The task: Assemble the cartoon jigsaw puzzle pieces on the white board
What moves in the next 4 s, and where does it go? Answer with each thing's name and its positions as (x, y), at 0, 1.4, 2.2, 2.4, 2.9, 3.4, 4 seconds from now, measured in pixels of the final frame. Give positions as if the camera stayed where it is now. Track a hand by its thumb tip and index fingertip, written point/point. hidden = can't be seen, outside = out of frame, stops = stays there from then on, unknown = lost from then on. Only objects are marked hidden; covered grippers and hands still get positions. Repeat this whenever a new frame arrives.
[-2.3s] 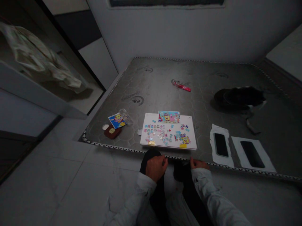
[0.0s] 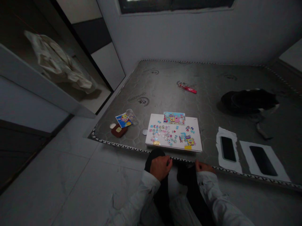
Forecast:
small jigsaw puzzle piece: hidden (154, 129) (154, 129) (154, 129) (154, 129) (154, 129) (164, 142)
left hand: (171, 161)/(169, 164) (153, 130)/(154, 129) (153, 130)/(153, 130) (153, 130)/(153, 130) (153, 129)/(153, 130) (153, 129)/(153, 129) (162, 145)/(163, 145)

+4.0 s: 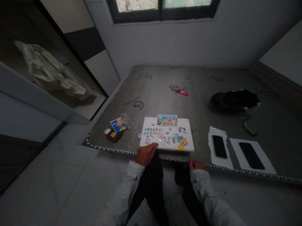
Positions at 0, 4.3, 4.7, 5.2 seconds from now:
left hand: (156, 147)/(157, 147) outside (169, 186)/(168, 174) (155, 169)/(156, 157)

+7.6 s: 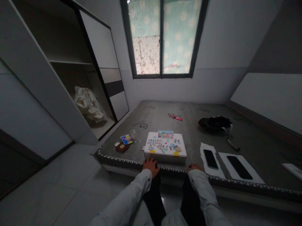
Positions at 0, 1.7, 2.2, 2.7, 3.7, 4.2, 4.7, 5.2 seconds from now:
left hand: (158, 168)/(158, 163) (150, 161)/(146, 151) (149, 159)/(145, 152) (152, 157)/(146, 151) (158, 156)/(150, 150) (157, 158)/(147, 150) stops

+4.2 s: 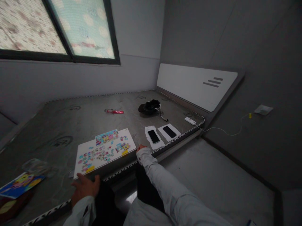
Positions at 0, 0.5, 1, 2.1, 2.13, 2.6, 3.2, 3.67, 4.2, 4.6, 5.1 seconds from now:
left hand: (98, 173)/(77, 175) (97, 177)/(76, 177) (97, 176)/(78, 176) (97, 175)/(78, 175) (97, 175)/(78, 175) (97, 176)/(77, 176) (96, 177)/(78, 176) (96, 177)/(78, 176) (93, 179)/(79, 176) (93, 180)/(79, 176) (92, 182)/(80, 177)
right hand: (139, 149)/(139, 150) (140, 152)/(140, 151) (139, 151)/(139, 151) (138, 150)/(138, 150) (138, 150)/(138, 150) (138, 150)/(138, 150) (138, 149)/(138, 149) (138, 149)/(138, 150) (138, 149)/(139, 150) (139, 149)/(137, 151) (132, 153)/(130, 155)

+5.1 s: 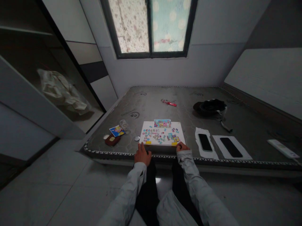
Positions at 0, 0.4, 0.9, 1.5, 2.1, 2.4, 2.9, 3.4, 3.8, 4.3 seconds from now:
right hand: (180, 147)/(177, 147) (182, 146)/(179, 145) (180, 138)/(179, 135) (179, 139)/(178, 136) (179, 140)/(177, 138) (177, 140)/(177, 137) (174, 143)/(176, 137) stops

